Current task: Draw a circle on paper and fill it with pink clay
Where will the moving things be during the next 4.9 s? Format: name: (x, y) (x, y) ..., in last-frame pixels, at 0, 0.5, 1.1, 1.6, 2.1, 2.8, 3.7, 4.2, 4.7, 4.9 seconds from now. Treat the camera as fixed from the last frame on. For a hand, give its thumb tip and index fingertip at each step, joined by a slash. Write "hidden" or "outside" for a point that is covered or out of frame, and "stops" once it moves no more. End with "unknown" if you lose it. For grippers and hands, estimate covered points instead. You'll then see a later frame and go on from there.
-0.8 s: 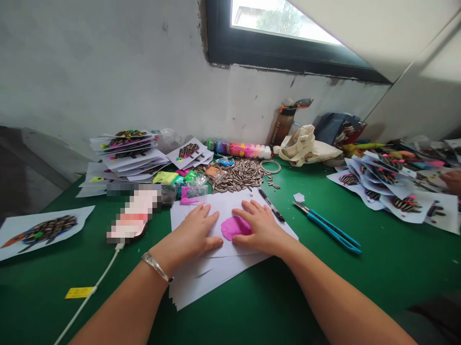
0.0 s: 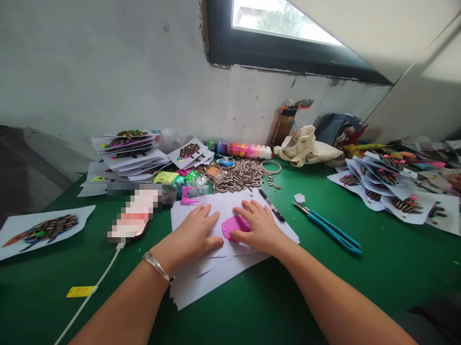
black marker pen: (272, 206) (272, 206) (271, 203) (284, 199) stops
right hand: (231, 234)/(233, 213) (232, 229)/(234, 210) (235, 228)/(237, 204) (240, 227)/(243, 201) (243, 225)/(243, 203) (245, 213)/(244, 200) (241, 210)/(243, 200) (235, 212)/(242, 197) stops

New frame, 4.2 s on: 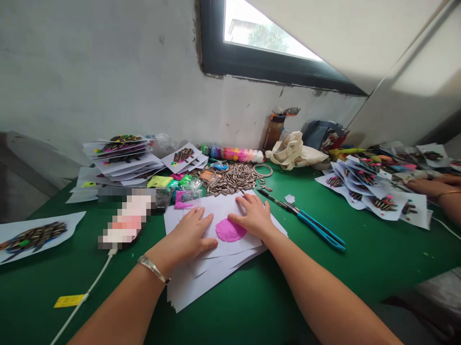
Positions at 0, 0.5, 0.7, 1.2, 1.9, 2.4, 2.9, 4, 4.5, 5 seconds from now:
right hand: (230, 215)/(236, 200) (229, 212)/(236, 200) (231, 212)/(235, 200) (237, 213)/(233, 223) (233, 227)/(225, 220) (228, 235)/(221, 221) (223, 246)/(216, 226) (219, 238)/(214, 217) (217, 235)/(215, 215) (230, 246)/(222, 218)

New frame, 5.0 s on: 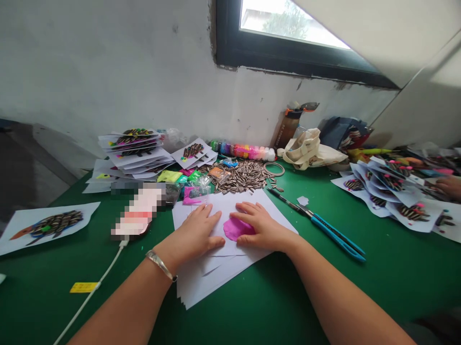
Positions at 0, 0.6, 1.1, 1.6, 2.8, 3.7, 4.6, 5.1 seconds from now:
right hand: (237, 245)/(230, 216) (230, 236)/(227, 213) (229, 237)/(228, 212) (231, 239)/(230, 210) (247, 237)/(241, 207) (242, 228)/(239, 206) (236, 222)/(238, 205) (240, 223)/(238, 207)

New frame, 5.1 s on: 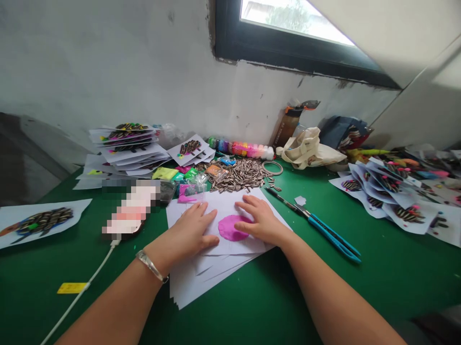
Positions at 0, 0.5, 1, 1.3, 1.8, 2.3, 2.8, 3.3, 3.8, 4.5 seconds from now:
striped sunflower seed: hidden hidden hidden hidden hidden hidden hidden (249, 209) (234, 213) (234, 215)
right hand: (236, 223)/(234, 206) (239, 223)/(236, 205) (239, 219)/(236, 204) (231, 225)/(233, 205) (254, 199)/(248, 194) (248, 185)/(245, 189) (247, 185)/(243, 188) (250, 204)/(248, 207) (240, 210)/(237, 215) (239, 213)/(238, 218)

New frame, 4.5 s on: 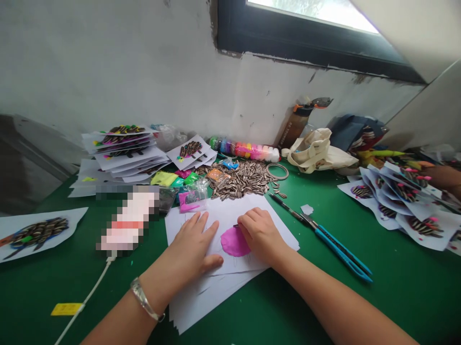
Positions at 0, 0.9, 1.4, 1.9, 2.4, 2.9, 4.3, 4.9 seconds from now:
striped sunflower seed: (236, 226) (241, 227) (246, 227) (253, 224) (256, 226) (258, 230) (259, 239) (249, 229)
right hand: (242, 224)/(241, 229) (248, 223)/(247, 230) (253, 224)/(252, 231) (258, 225)/(259, 232) (265, 229)/(262, 235) (262, 234)/(260, 241) (263, 244)/(261, 252) (256, 227)/(252, 233)

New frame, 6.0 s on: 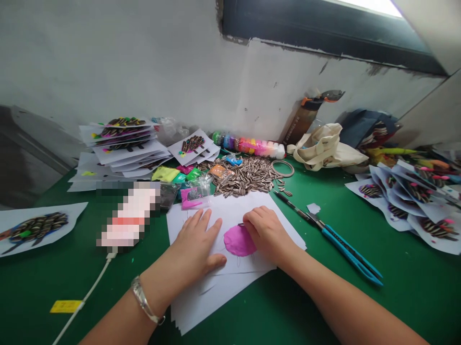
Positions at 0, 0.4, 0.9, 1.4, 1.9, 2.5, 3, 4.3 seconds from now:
striped sunflower seed: (241, 224) (231, 228) (234, 228) (238, 229) (242, 229) (250, 233) (251, 232) hidden
left hand: (222, 257)/(221, 222) (220, 258)/(221, 223) (221, 259)/(221, 222) (220, 259)/(221, 222) (222, 258)/(220, 221) (222, 255)/(222, 218) (221, 246)/(228, 225) (227, 257)/(229, 230)
right hand: (249, 221)/(247, 227) (236, 224)/(237, 229) (230, 226)/(231, 230) (228, 229)/(229, 231) (249, 230)/(242, 232) (256, 236)/(247, 231) (257, 234)/(246, 230) (247, 251)/(239, 255)

